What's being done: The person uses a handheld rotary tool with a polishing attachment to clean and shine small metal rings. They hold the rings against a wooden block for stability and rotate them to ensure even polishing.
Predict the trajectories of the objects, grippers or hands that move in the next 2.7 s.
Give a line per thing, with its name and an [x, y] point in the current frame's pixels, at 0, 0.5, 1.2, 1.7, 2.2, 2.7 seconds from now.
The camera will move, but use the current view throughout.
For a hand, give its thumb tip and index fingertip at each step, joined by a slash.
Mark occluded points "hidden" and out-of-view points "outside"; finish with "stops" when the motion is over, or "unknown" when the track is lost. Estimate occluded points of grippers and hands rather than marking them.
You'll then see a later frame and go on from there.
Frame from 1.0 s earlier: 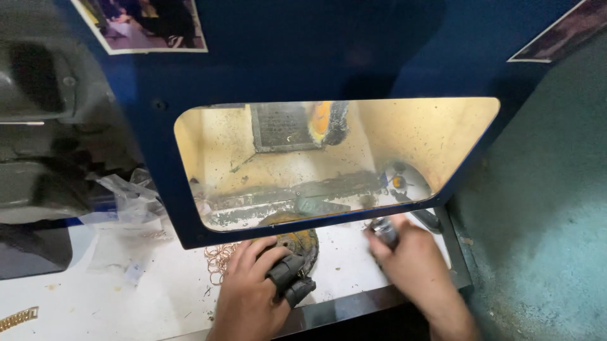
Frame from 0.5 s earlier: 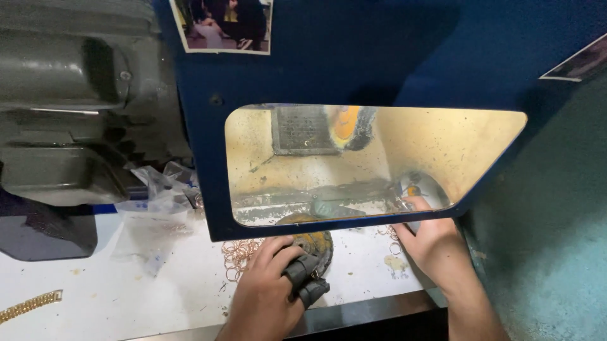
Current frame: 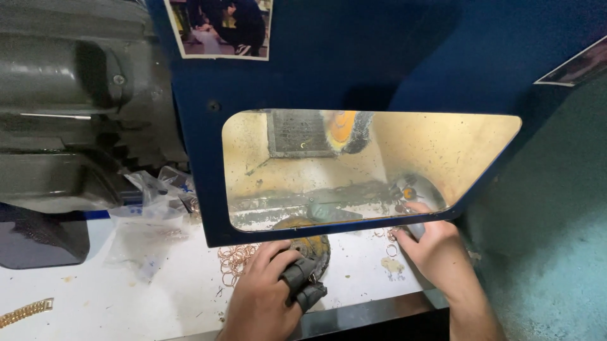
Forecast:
grey handheld rotary tool: [410, 220] [388, 246] [351, 257] [355, 267] [346, 271] [340, 276]
left hand: [303, 294]/[299, 271] [315, 291]/[300, 270] [316, 290]/[301, 268] [298, 294]/[300, 273] [304, 293]/[301, 266] [295, 296]/[300, 275]
right hand: [395, 231]/[405, 205] [365, 248]/[371, 236] [330, 266]/[332, 245] [330, 279]/[339, 256] [329, 280]/[331, 259] [330, 284]/[326, 267]

